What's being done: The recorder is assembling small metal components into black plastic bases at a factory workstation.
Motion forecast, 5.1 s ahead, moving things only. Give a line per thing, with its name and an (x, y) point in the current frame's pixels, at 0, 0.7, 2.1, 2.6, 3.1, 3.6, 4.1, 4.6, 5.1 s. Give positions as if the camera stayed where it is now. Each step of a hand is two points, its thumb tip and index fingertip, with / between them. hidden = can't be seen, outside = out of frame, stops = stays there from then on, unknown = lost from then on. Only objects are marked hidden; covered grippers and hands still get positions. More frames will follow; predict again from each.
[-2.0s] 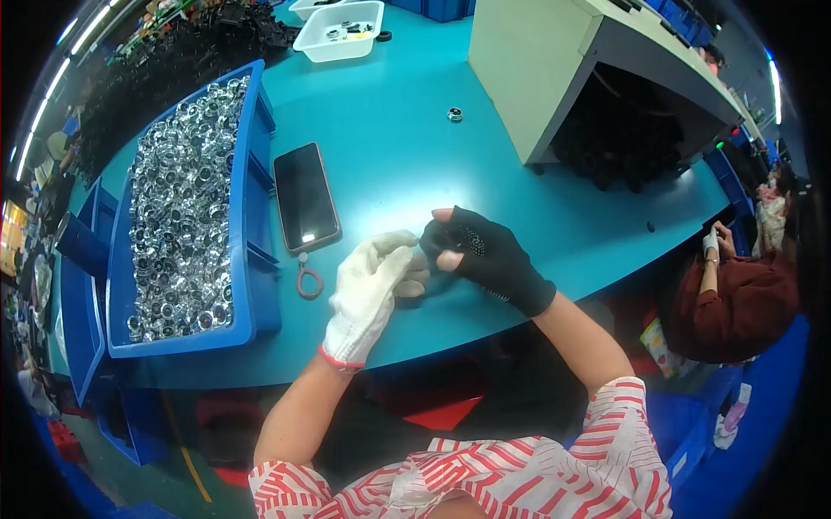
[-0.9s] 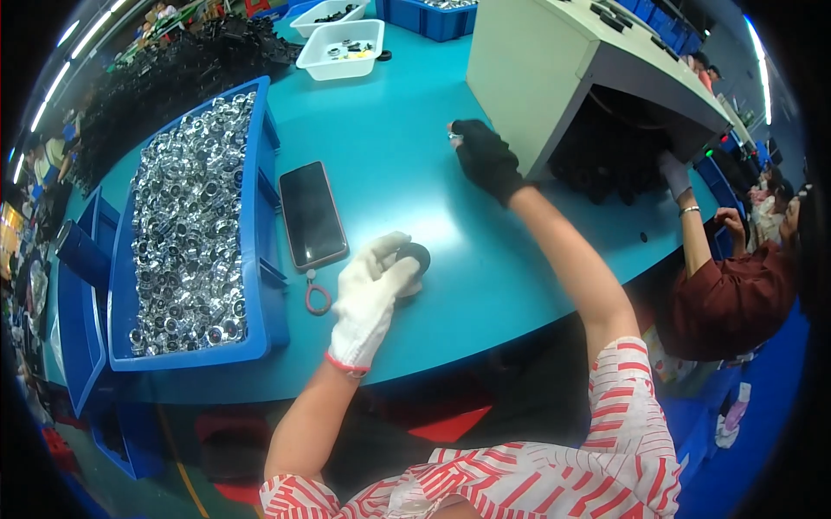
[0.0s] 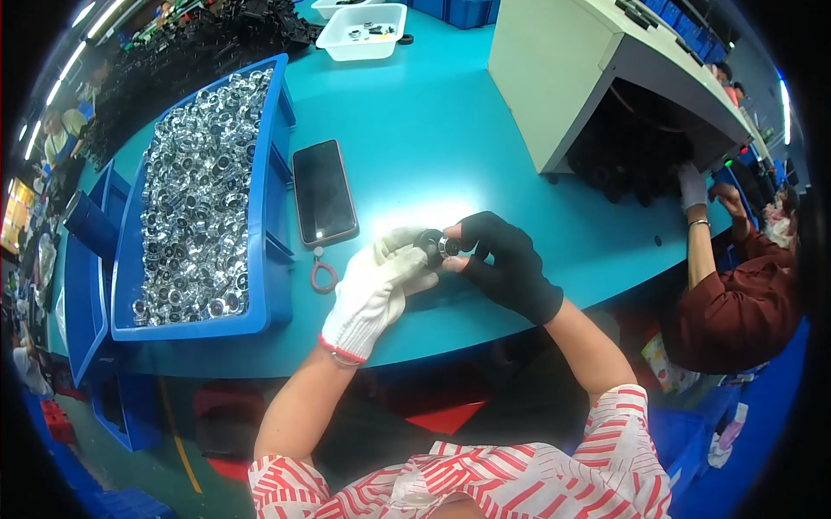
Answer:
black plastic ring: (430, 247) (439, 253) hidden (451, 238) (474, 263) (445, 261) (438, 248) (431, 264) (444, 262)
chrome metal hub: (447, 247) (453, 253) hidden (440, 250) (440, 259) (439, 268) (436, 251) (442, 258) (448, 264)
left hand: (418, 249)/(421, 229) (435, 257)/(434, 237) (470, 258)/(466, 239) (449, 251)/(449, 225) (465, 287)/(461, 267) (445, 270)/(442, 233) (446, 263)/(445, 248) (443, 266)/(440, 244) (445, 269)/(436, 232)
right hand: (451, 266)/(451, 234) (456, 269)/(454, 243) (482, 259)/(481, 241) (473, 248)/(464, 223) (476, 278)/(489, 261) (466, 263)/(456, 233) (457, 258)/(452, 226) (450, 280)/(448, 253) (450, 284)/(450, 242)

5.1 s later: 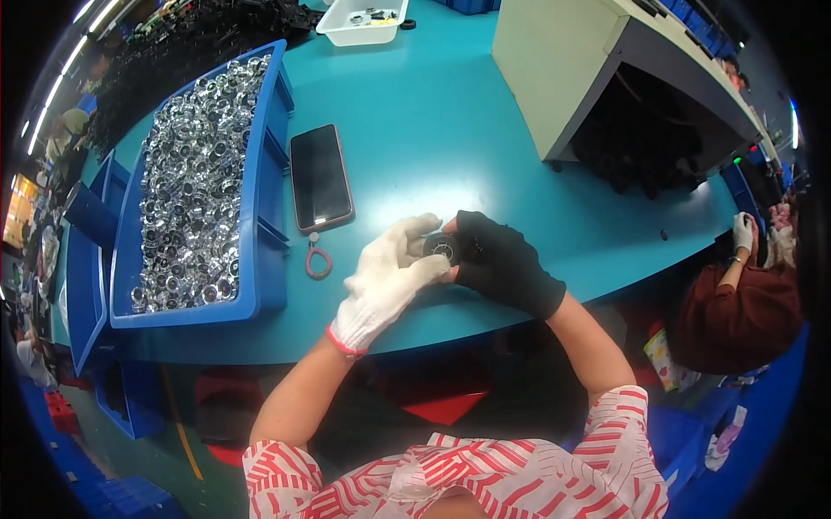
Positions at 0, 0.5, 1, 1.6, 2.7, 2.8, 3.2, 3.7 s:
left hand: (442, 257)/(434, 218) (443, 264)/(431, 224) (443, 261)/(435, 227) (443, 261)/(433, 224) (439, 254)/(436, 226) (437, 253)/(434, 227) (431, 249)/(435, 233) (424, 234)/(426, 221)
right hand: (447, 272)/(448, 229) (438, 280)/(450, 243) (443, 276)/(448, 232) (446, 280)/(446, 238) (461, 229)/(461, 265) (461, 227)/(462, 262) (461, 233)/(455, 262) (428, 375)/(429, 369)

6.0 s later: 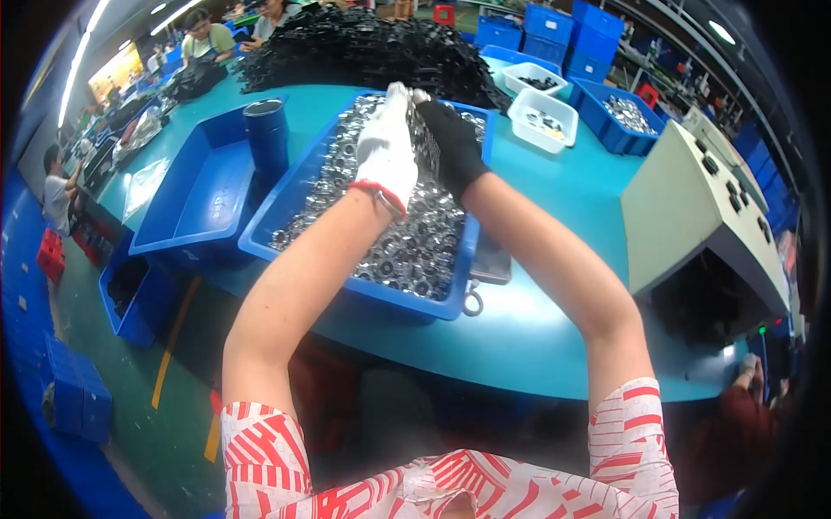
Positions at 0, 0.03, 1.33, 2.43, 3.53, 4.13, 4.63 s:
handful of chrome hubs: (421, 132) (425, 128) (599, 259) (587, 278) (583, 279) (589, 269) (589, 269)
left hand: (393, 88)/(416, 94) (403, 83)/(426, 90) (597, 250)/(589, 242) (569, 272)/(567, 246) (556, 235)/(556, 225) (559, 266)/(568, 250) (346, 138)/(338, 142)
right hand: (421, 96)/(407, 103) (431, 92)/(416, 98) (593, 257)/(600, 248) (583, 247)/(586, 231) (584, 244)/(584, 236) (558, 311)/(560, 280) (431, 135)/(450, 121)

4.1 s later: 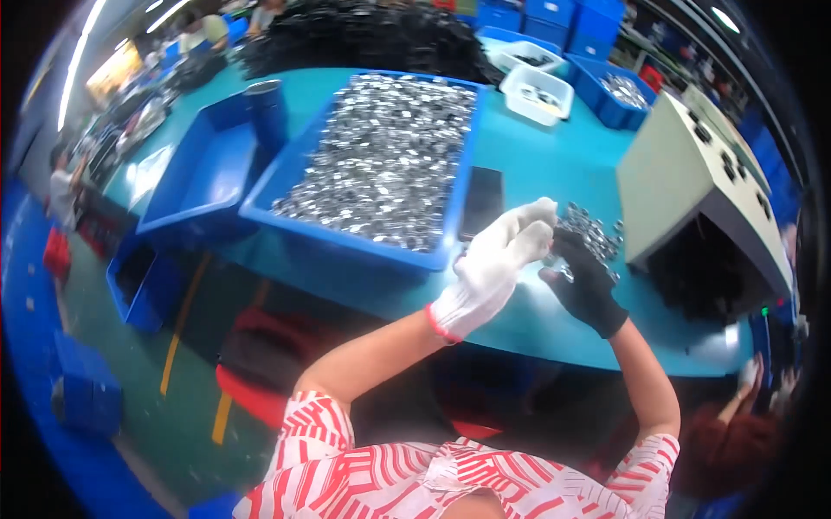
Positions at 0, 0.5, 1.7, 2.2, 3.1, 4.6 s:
handful of chrome hubs: hidden hidden (365, 139) (372, 148) (548, 158) (568, 223)
left hand: (534, 219)/(546, 207) (333, 116)/(328, 122) (358, 121)/(347, 139) (347, 106)/(362, 115) (547, 117)/(557, 124) (560, 184)/(556, 186)
right hand: (544, 272)/(543, 240) (414, 109)/(433, 96) (364, 121)/(388, 113) (364, 116)/(366, 114) (554, 131)/(546, 127) (586, 238)/(590, 221)

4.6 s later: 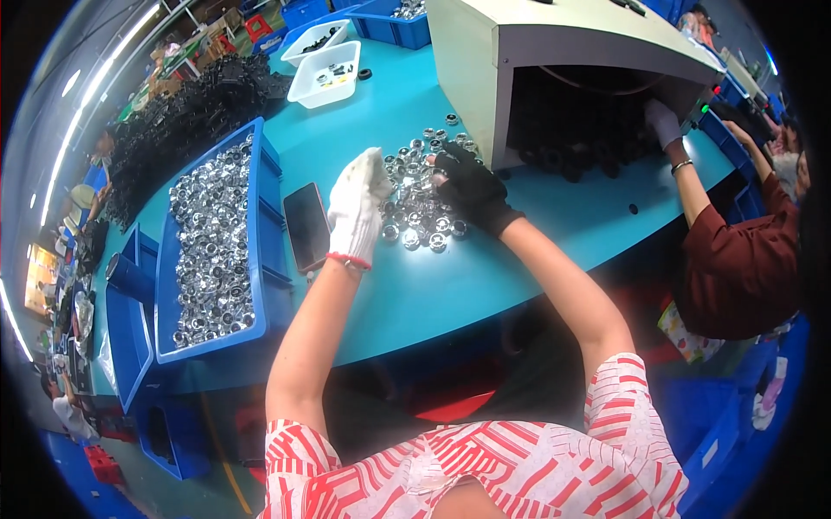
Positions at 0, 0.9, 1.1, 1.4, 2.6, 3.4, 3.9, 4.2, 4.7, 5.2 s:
black plastic ring: hidden hidden hidden (477, 226) (440, 251) (427, 257) (418, 255) stops
chrome metal hub: hidden hidden hidden hidden hidden (507, 195) (457, 234) (432, 246) (434, 252) (424, 260)
left hand: (370, 155)/(375, 155) (429, 232)/(430, 196) (424, 229)/(425, 200) (435, 246)/(434, 226) (420, 243)/(432, 242) (419, 256)/(420, 240) (408, 257)/(415, 240) (414, 262)/(413, 238) (418, 263)/(415, 240) (423, 268)/(410, 240)
right hand: (440, 182)/(435, 162) (548, 163)/(552, 148) (542, 167)/(545, 155) (498, 219)/(480, 217) (456, 236)/(443, 236) (510, 204)/(507, 189) (461, 234)/(453, 217) (438, 250)/(429, 230) (443, 258)/(434, 238) (436, 269)/(427, 246)

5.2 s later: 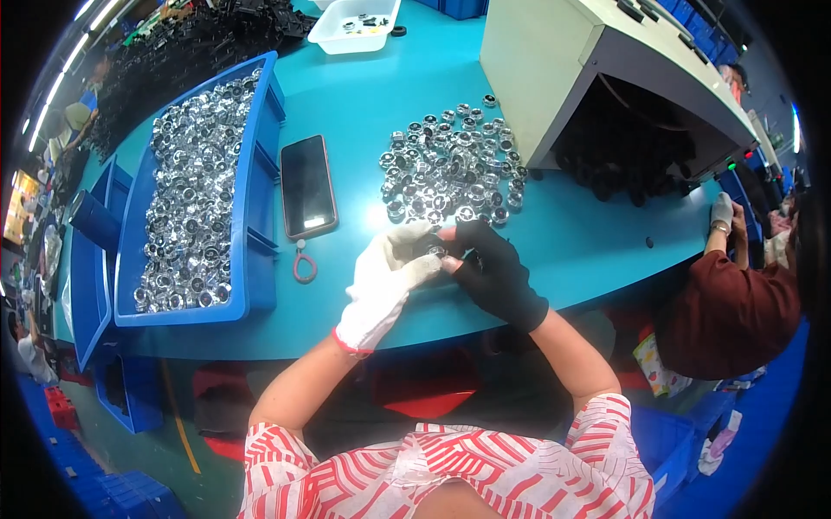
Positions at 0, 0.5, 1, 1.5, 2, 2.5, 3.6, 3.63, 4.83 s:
black plastic ring: (430, 248) (436, 263) (426, 244) (415, 224) (395, 216) (375, 208) hidden hidden (403, 255)
chrome metal hub: (438, 252) hidden hidden hidden hidden (377, 207) hidden hidden (406, 257)
left hand: (436, 261)/(423, 224) (445, 275)/(438, 242) (438, 266)/(432, 247) (418, 232)/(417, 217) (393, 226)/(382, 204) (369, 211)/(367, 195) (403, 256)/(402, 234) (399, 254)/(401, 235) (407, 258)/(408, 234)
right hand: (449, 264)/(445, 237) (455, 263)/(448, 250) (435, 280)/(441, 249) (430, 257)/(434, 219) (398, 232)/(403, 217) (390, 226)/(384, 206) (418, 268)/(416, 235) stops

